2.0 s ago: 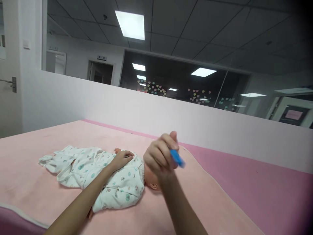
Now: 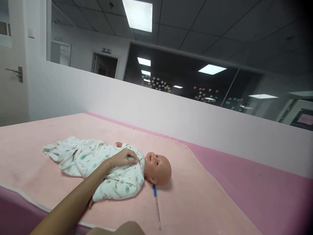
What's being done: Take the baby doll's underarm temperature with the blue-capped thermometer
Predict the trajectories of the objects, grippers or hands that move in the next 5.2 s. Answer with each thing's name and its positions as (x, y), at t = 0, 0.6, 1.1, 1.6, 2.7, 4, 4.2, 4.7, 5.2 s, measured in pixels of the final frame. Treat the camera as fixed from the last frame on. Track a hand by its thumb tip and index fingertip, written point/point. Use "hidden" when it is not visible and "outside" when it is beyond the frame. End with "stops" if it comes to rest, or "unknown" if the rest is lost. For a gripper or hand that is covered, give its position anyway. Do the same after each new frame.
left hand: (137, 163)/(140, 163) (137, 162)/(140, 163) (137, 159)/(137, 162) (127, 166)/(128, 161) (124, 156)/(123, 156) (123, 161)/(126, 158) stops

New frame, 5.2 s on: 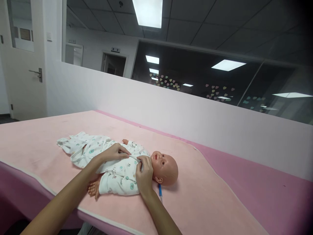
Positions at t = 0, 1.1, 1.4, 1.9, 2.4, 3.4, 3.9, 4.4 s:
blue-capped glass thermometer: (161, 198) (161, 198) (161, 198) (161, 198) (161, 198) (161, 198) (161, 198) (157, 178)
left hand: (129, 156)/(131, 156) (119, 159)/(118, 157) (116, 156)/(115, 156) (118, 153)/(119, 154) (119, 153)/(119, 154) (134, 137)/(136, 136) (141, 163)/(144, 160) (140, 144)/(142, 146)

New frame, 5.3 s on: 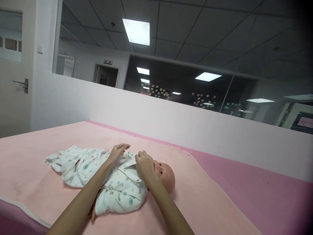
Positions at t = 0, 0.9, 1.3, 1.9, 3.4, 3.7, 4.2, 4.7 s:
left hand: (128, 145)/(130, 147) (132, 157)/(124, 158) (130, 159)/(123, 162) stops
right hand: (139, 161)/(136, 161) (166, 156)/(164, 158) (169, 162)/(166, 161) (166, 163)/(161, 167) (167, 162)/(159, 163) (166, 162)/(160, 162) stops

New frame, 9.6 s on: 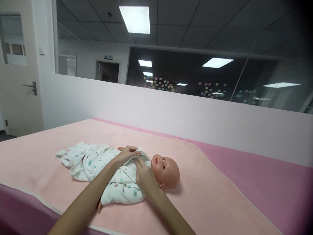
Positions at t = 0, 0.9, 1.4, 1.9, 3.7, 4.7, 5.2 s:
blue-capped glass thermometer: hidden (150, 154) (157, 180) (164, 208) hidden (134, 144) (134, 148)
left hand: (142, 152)/(141, 156) (141, 153)/(143, 156) (145, 165)/(145, 165) (145, 168)/(146, 166) (143, 162)/(145, 162) stops
right hand: (140, 169)/(133, 164) (161, 150)/(157, 149) unknown

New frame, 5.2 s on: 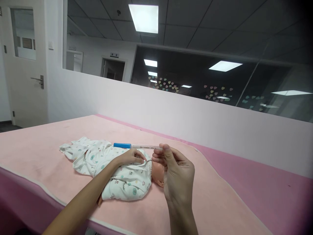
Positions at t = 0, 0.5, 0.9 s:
blue-capped glass thermometer: (138, 146) (140, 144) (141, 140)

